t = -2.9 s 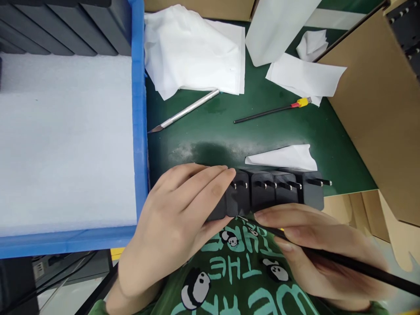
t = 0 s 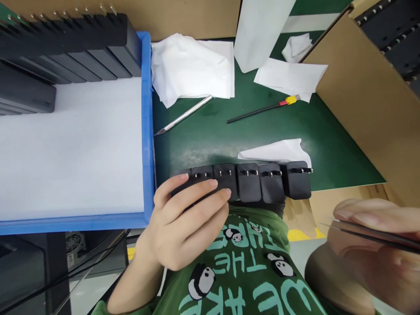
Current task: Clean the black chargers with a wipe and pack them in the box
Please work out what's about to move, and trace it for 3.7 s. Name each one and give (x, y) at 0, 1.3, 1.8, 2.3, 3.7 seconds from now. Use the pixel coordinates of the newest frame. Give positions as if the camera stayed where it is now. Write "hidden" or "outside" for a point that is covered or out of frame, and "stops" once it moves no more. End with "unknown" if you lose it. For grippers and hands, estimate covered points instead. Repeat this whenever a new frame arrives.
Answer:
folded white wipe: (279, 152) (279, 152) (268, 154) (243, 138) (175, 164)

